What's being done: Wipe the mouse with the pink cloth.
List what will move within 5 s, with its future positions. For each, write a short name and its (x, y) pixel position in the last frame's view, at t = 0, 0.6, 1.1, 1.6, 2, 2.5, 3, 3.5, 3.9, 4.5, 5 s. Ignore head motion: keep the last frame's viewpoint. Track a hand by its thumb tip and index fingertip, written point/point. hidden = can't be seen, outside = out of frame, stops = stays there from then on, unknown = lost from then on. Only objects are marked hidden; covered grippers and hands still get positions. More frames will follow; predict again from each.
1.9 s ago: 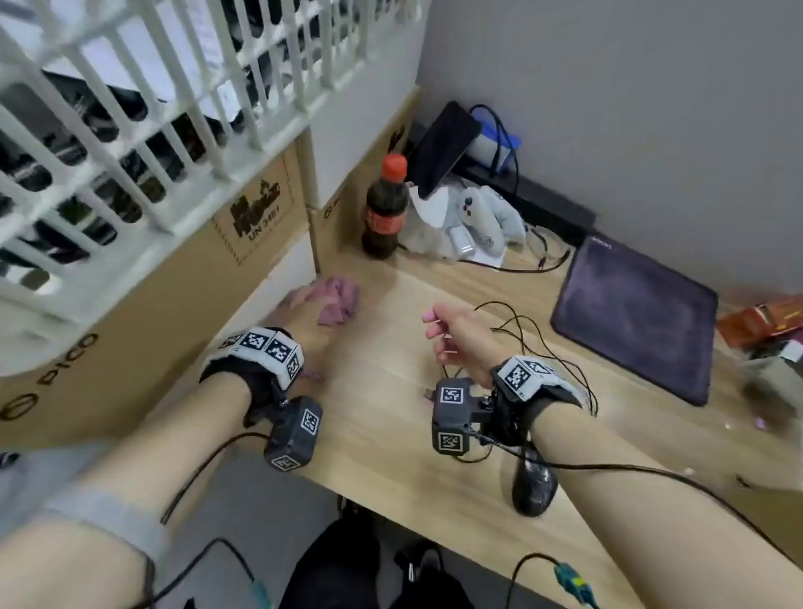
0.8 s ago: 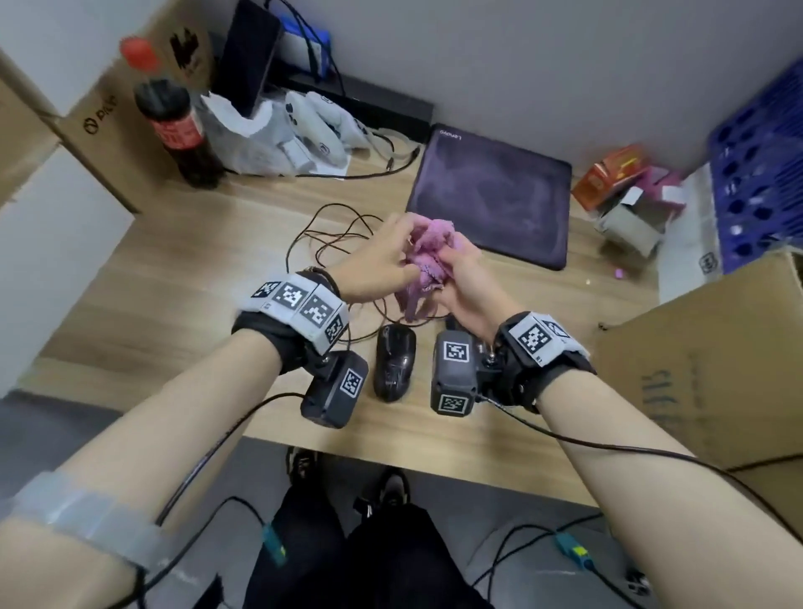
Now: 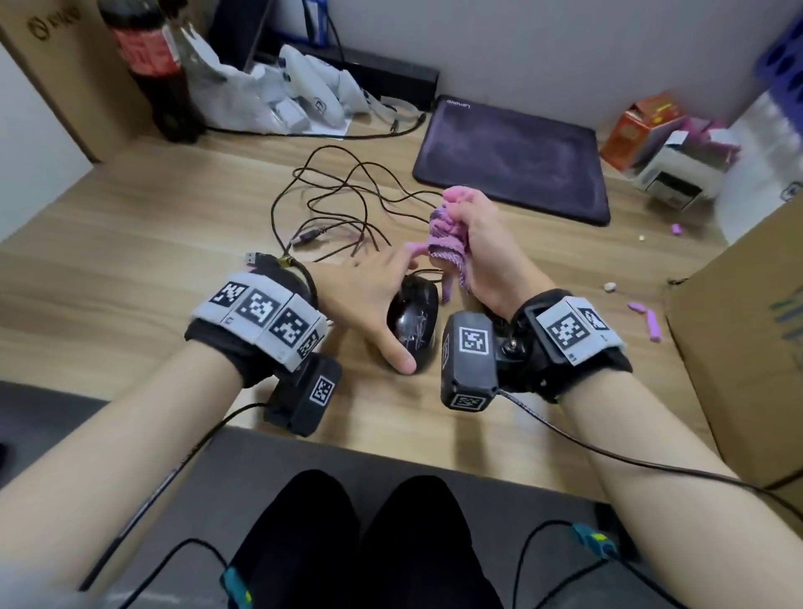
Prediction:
pink cloth: (447, 234) (487, 266) (491, 287) (485, 263) (464, 246) (466, 219) (458, 241) (459, 212) (437, 191) (452, 207) (461, 245)
black wired mouse: (413, 319) (418, 329) (436, 297) (436, 251) (414, 234) (404, 229) (397, 233) (383, 225) (385, 230) (374, 226) (372, 223)
left hand: (409, 369)/(425, 251) (417, 377)/(434, 255) (436, 342)/(426, 185) (451, 272)/(373, 170) (391, 182)/(460, 221) (368, 177)/(437, 205) (361, 178)/(429, 209) (344, 172)/(417, 204) (336, 176)/(409, 210) (316, 172)/(398, 209) (311, 170)/(390, 212)
right hand: (446, 212)/(442, 199) (494, 225)/(476, 225) (475, 257)/(474, 255) (470, 233)/(445, 233) (456, 219)/(434, 220) (441, 198)/(449, 176) (438, 220)/(434, 208) (431, 206)/(433, 188) (419, 168)/(424, 145) (429, 191)/(430, 182) (443, 234)/(442, 227)

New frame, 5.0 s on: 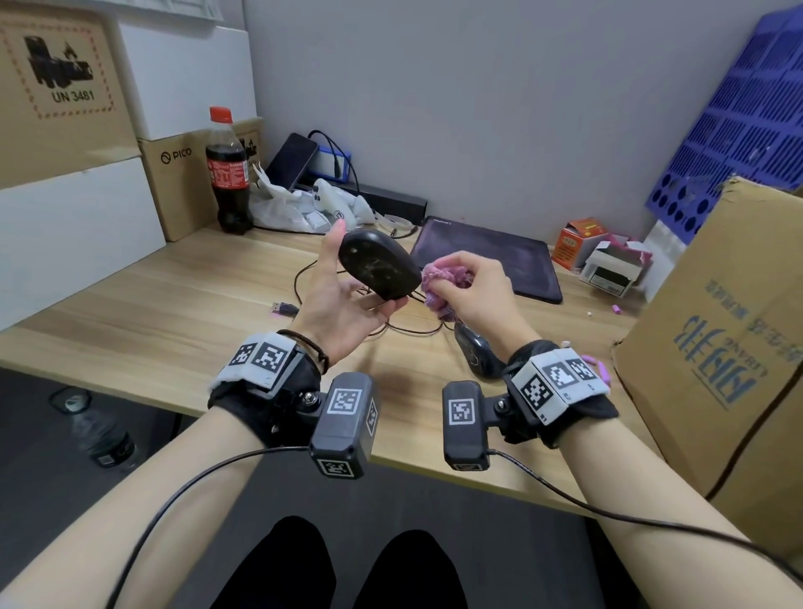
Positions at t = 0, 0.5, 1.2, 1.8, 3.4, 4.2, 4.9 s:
pink cloth: (440, 284) (431, 254) (431, 276) (383, 230) (369, 273) (388, 226) (381, 274)
black wired mouse: (379, 262) (384, 260) (388, 274) (366, 255) (310, 230) (322, 236) (353, 236)
left hand: (344, 224)/(391, 264) (360, 222)/(400, 254) (367, 237)/(405, 271) (351, 217)/(383, 247) (271, 186)/(330, 232) (304, 201)/(328, 222) (359, 230)/(328, 223)
right hand: (428, 275)/(427, 271) (413, 244)/(411, 243) (419, 262)/(415, 260) (370, 217)/(367, 213) (359, 252)/(347, 247) (387, 203)/(372, 198) (379, 240)/(361, 247)

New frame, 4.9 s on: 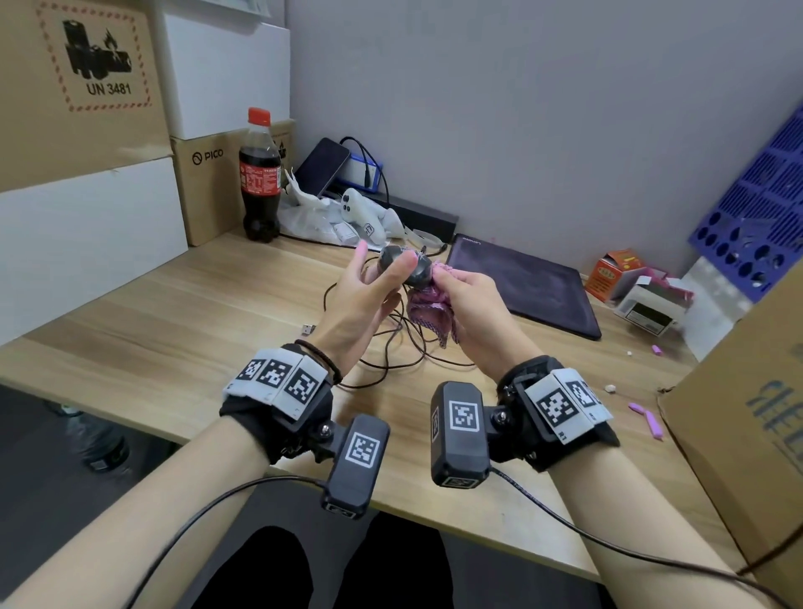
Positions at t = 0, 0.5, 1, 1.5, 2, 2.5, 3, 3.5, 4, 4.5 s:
pink cloth: (432, 308) (435, 320) (459, 289) (456, 325) (467, 289) (456, 285) (462, 273) (460, 277) (480, 269) (495, 291)
black wired mouse: (405, 265) (406, 278) (413, 339) (424, 356) (409, 331) (415, 296) (428, 302) (429, 293) (448, 312) (456, 320)
left hand: (421, 264)/(373, 245) (438, 294)/(377, 231) (444, 315)/(377, 221) (419, 302)/(423, 271) (411, 247)/(440, 240) (430, 238)/(409, 207) (437, 236)/(407, 207) (430, 231)/(398, 208) (464, 220)/(468, 214) (471, 268)/(481, 286)
right hand: (432, 271)/(412, 277) (433, 276)/(408, 286) (463, 264)/(446, 252) (456, 302)/(439, 293) (467, 266)/(454, 257) (433, 280)/(439, 278) (459, 253)/(449, 245) (418, 301)/(433, 255) (442, 272)/(449, 256) (463, 273)/(460, 262)

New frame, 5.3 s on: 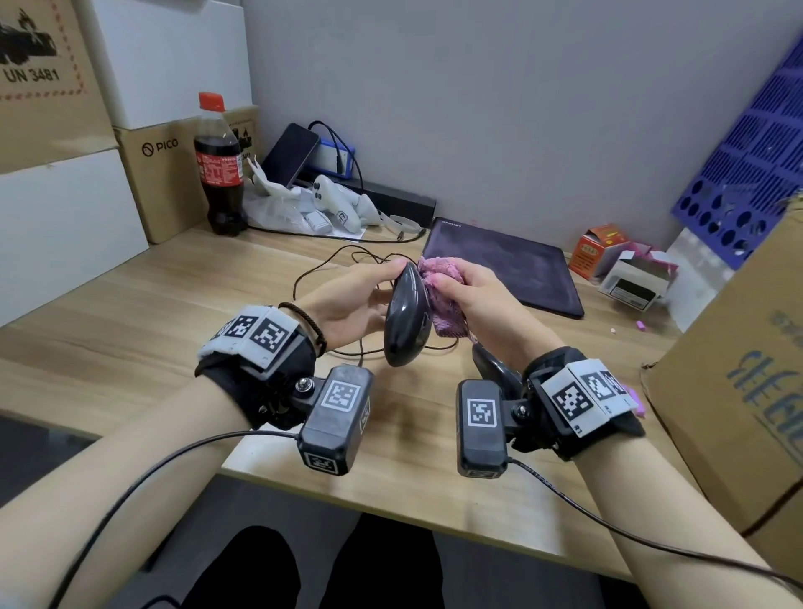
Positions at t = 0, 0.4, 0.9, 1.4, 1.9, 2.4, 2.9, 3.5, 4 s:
pink cloth: (443, 294) (437, 301) (415, 336) (382, 254) (410, 277) (378, 245) (393, 247) (369, 318) (356, 216)
black wired mouse: (406, 315) (384, 304) (370, 297) (363, 296) (361, 266) (348, 252) (324, 252) (318, 245) (330, 239)
left hand: (409, 263)/(427, 281) (380, 255)/(406, 258) (365, 248)/(392, 246) (359, 243)/(382, 249) (354, 222)/(374, 220) (338, 204)/(361, 212) (310, 207)/(330, 205) (297, 198)/(317, 199) (308, 190)/(334, 187)
right hand: (430, 276)/(417, 270) (433, 280)/(430, 272) (398, 321)/(393, 315) (364, 244)/(356, 239) (397, 264)/(391, 258) (363, 242)/(357, 230) (377, 225)/(374, 222) (347, 304)/(345, 304) (349, 215)/(335, 196)

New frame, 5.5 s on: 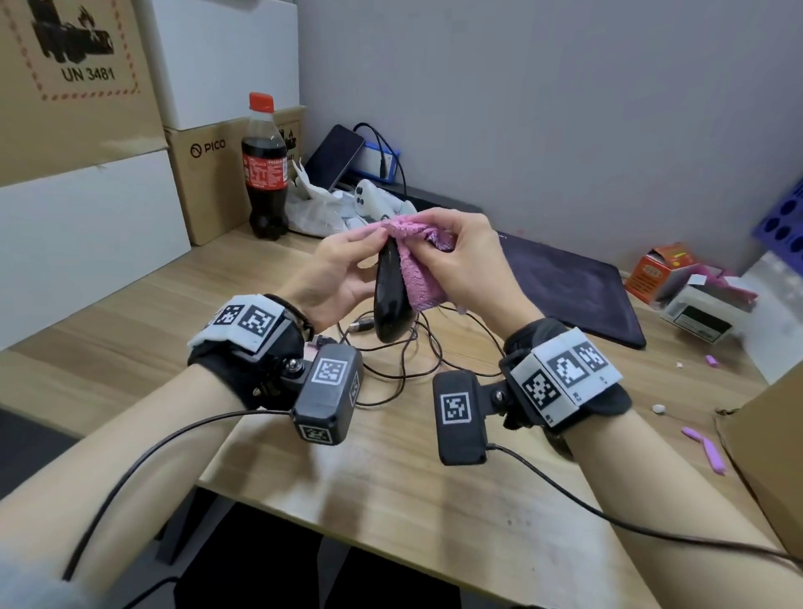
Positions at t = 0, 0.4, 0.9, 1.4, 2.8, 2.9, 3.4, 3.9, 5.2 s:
pink cloth: (420, 260) (426, 264) (441, 290) (424, 292) (433, 285) (437, 259) (446, 293) (432, 267) (433, 300)
black wired mouse: (393, 291) (393, 292) (377, 261) (375, 267) (375, 271) (379, 273) (381, 271) (384, 276) (375, 258)
left hand: (388, 235)/(409, 231) (396, 235)/(417, 234) (354, 207)/(389, 191) (359, 215)/(389, 217) (348, 218)/(386, 206) (355, 220)/(397, 211) (356, 217)/(382, 216) (360, 225)/(387, 223) (345, 212)/(381, 213)
right hand: (399, 230)/(394, 221) (406, 231)/(401, 224) (436, 260)/(427, 251) (407, 267)/(396, 250) (440, 245)/(423, 236) (438, 237)/(422, 217) (450, 275)/(423, 251) (444, 288)/(412, 243) (447, 312)/(414, 259)

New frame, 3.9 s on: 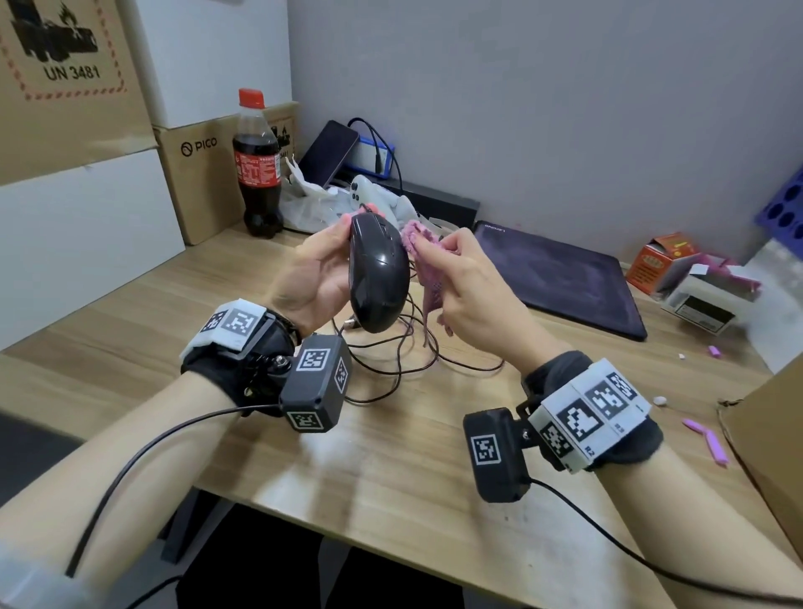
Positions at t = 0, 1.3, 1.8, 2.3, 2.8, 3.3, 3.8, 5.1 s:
pink cloth: (425, 261) (427, 294) (397, 227) (425, 247) (421, 346) (446, 256) (448, 332) (447, 243)
black wired mouse: (378, 271) (368, 253) (380, 258) (384, 265) (370, 250) (381, 267) (398, 287) (411, 294)
left hand: (352, 220)/(379, 218) (335, 207)/(372, 208) (349, 205)/(390, 207) (356, 217)/(380, 219) (338, 201)/(368, 195) (352, 215)/(389, 212) (378, 236)/(388, 234) (396, 230)/(390, 232)
right hand: (438, 282)/(404, 237) (441, 306)/(406, 254) (404, 223)/(376, 217) (414, 236)/(411, 222) (418, 336)/(404, 344) (429, 227)/(423, 219) (433, 295)/(434, 300) (416, 236)/(414, 235)

